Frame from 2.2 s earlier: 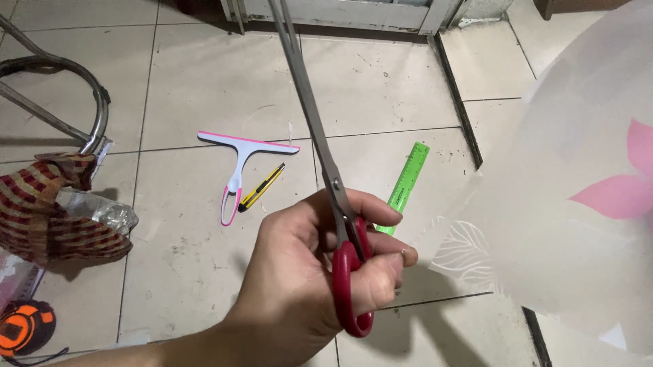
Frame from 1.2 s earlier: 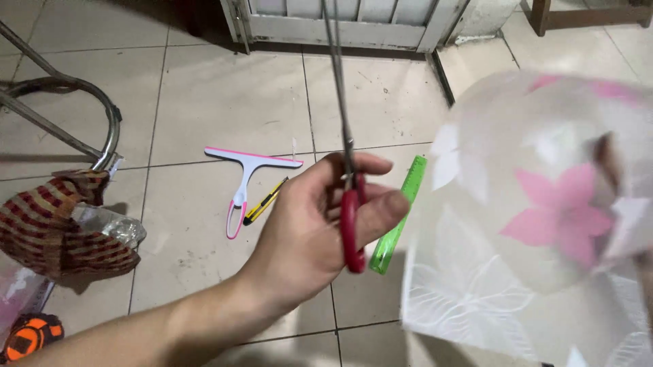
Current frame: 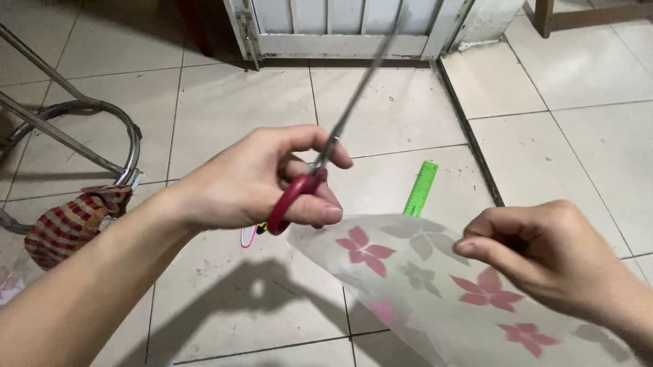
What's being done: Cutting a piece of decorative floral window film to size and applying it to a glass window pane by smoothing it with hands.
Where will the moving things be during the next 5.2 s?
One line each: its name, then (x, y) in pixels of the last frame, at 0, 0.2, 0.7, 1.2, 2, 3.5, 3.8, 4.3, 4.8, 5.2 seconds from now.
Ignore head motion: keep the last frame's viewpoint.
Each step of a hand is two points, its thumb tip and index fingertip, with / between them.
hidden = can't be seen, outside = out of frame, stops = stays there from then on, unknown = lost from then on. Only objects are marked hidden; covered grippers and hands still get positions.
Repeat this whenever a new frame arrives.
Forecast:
red-handled scissors: (331, 145) (319, 159) (320, 167) (324, 179) (278, 225) (296, 221) (288, 222) (295, 217) (296, 212) (286, 210)
frosted floral window film sheet: (459, 291) (455, 293) (360, 279) (420, 294) (435, 301) (412, 304) (404, 297) (405, 298) (407, 292) (396, 280)
left hand: (332, 219)/(346, 170) (344, 259)/(355, 181) (374, 228)/(360, 195) (375, 245)/(371, 188) (239, 270)/(263, 219) (251, 227)/(287, 229) (229, 224)/(278, 233) (235, 221)/(282, 226) (241, 217)/(286, 218) (233, 213)/(275, 219)
right hand: (460, 256)/(467, 267) (488, 260)/(496, 276) (432, 235)/(434, 225) (477, 249)/(492, 240) (483, 256)/(491, 248) (459, 253)/(457, 239) (468, 253)/(465, 242) (463, 243)/(460, 231) (456, 239)/(455, 228) (459, 240)/(457, 226)

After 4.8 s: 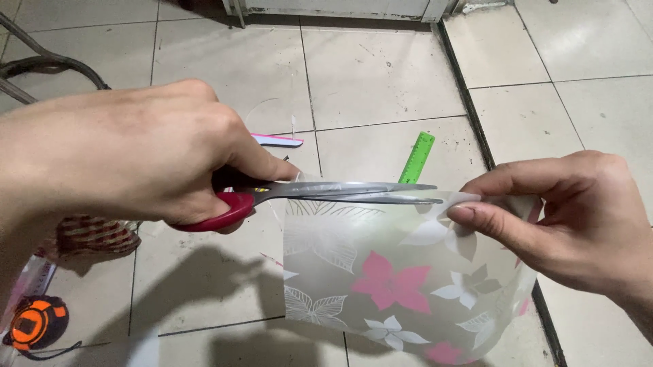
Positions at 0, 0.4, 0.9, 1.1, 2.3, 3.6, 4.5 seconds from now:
red-handled scissors: (286, 190) (275, 186) (278, 185) (277, 184) (281, 174) (278, 176) (288, 173)
frosted floral window film sheet: (406, 275) (394, 262) (393, 259) (397, 260) (391, 253) (397, 243) (401, 243)
left hand: (221, 196)/(274, 196) (213, 191)/(261, 197) (215, 193)/(256, 198) (218, 192)/(244, 209) (228, 184)/(235, 196) (223, 185)/(263, 185) (216, 186)/(278, 173)
right hand: (462, 220)/(461, 208) (464, 221)/(463, 205) (459, 217)/(461, 204) (461, 215)/(460, 201) (451, 207)/(452, 192) (458, 205)/(460, 190) (453, 205)/(459, 189)

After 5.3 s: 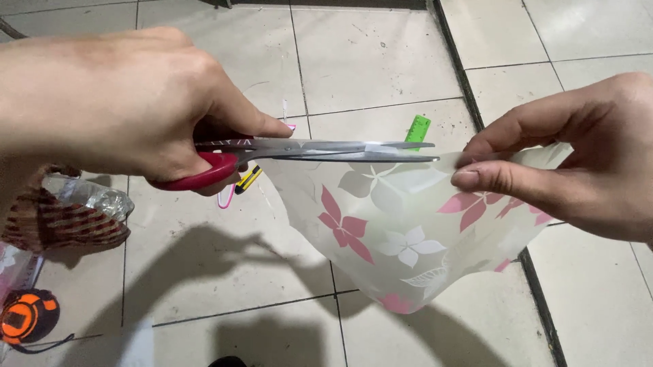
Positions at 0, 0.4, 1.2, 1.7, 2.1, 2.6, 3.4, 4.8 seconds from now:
red-handled scissors: (276, 150) (274, 150) (287, 151) (298, 158) (290, 158) (288, 157) (296, 159) (303, 160)
frosted floral window film sheet: (403, 224) (407, 223) (408, 222) (408, 231) (412, 227) (409, 231) (411, 231) (434, 234)
left hand: (211, 160)/(265, 155) (209, 164)/(266, 155) (210, 165)/(272, 154) (230, 162)/(272, 167) (212, 169)/(277, 165) (219, 162)/(276, 162) (218, 171)/(280, 163) (227, 172)/(292, 160)

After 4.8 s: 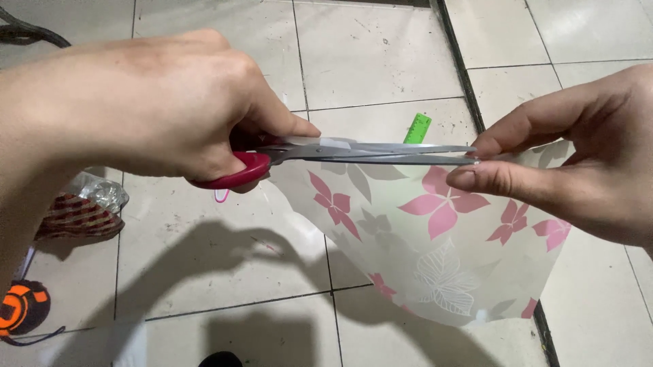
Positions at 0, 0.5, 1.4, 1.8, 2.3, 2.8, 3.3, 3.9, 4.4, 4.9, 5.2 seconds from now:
red-handled scissors: (304, 152) (303, 150) outside (501, 108) (425, 90) (354, 98) (315, 82) (374, 13) (351, 127) (355, 144) (387, 125)
frosted floral window film sheet: (428, 229) (429, 228) (449, 218) (463, 282) (450, 201) (521, 113) (508, 131) (498, 105) (535, 64) (608, 11) (599, 41)
left hand: (228, 160)/(293, 151) (227, 157)/(289, 150) (235, 62)/outside (426, 204)/(480, 124) (440, 158)/(432, 120) (373, 151)/(361, 110) (344, 128)/(332, 93) (399, 72)/outside (369, 178)/(356, 92) (389, 177)/(354, 109) (418, 162)/(400, 105)
right hand: (461, 188)/(477, 173) (462, 181)/(481, 164) (534, 219)/(592, 122) (565, 250)/(579, 155) (577, 135)/(488, 179) (557, 135)/(622, 30) (570, 133)/(589, 72) (550, 142)/(573, 76) (639, 58)/outside outside outside

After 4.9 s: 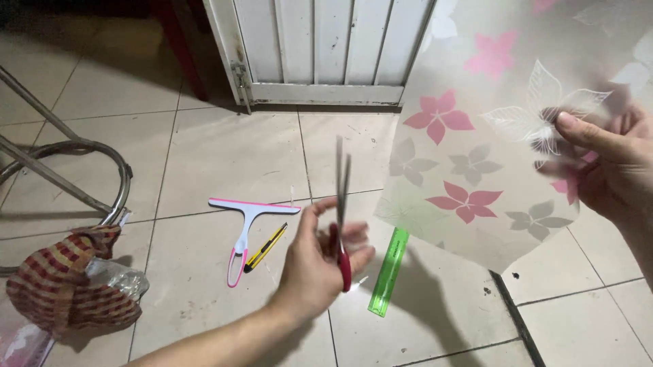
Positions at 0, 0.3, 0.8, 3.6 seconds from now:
red-handled scissors: (341, 229) (365, 212) (353, 241) hidden
frosted floral window film sheet: (505, 127) (508, 144) (502, 164) (496, 79)
left hand: (368, 254)/(339, 203) (391, 241)/(375, 196) (385, 276)/(370, 233) (370, 140)/(374, 125)
right hand: (570, 122)/(571, 100) (579, 120)/(570, 106) (583, 110)/(564, 102) outside

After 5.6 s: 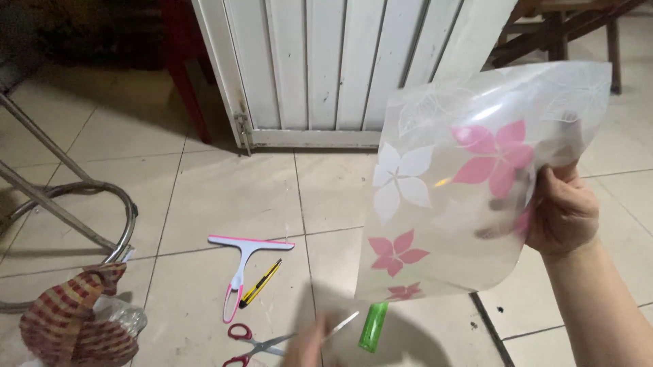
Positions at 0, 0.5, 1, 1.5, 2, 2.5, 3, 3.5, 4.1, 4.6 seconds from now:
frosted floral window film sheet: (464, 178) (369, 225) (314, 237) (312, 264) (363, 212) (371, 249) (401, 258) (417, 262) (312, 62) outside
left hand: (357, 340)/(343, 280) (301, 218)/(311, 190) (257, 186)/(274, 145) (272, 193)/(295, 150) (245, 219)/(260, 177) (251, 231)/(252, 207) (287, 274)/(291, 258) (335, 352)/(337, 345) outside outside
right hand: (545, 179)/(551, 138) (529, 177)/(456, 161) (488, 212)/(455, 180) (462, 204)/(433, 156) (502, 203)/(490, 155) (507, 227)/(501, 228) (509, 203)/(517, 204) (431, 165)/(436, 163) outside outside

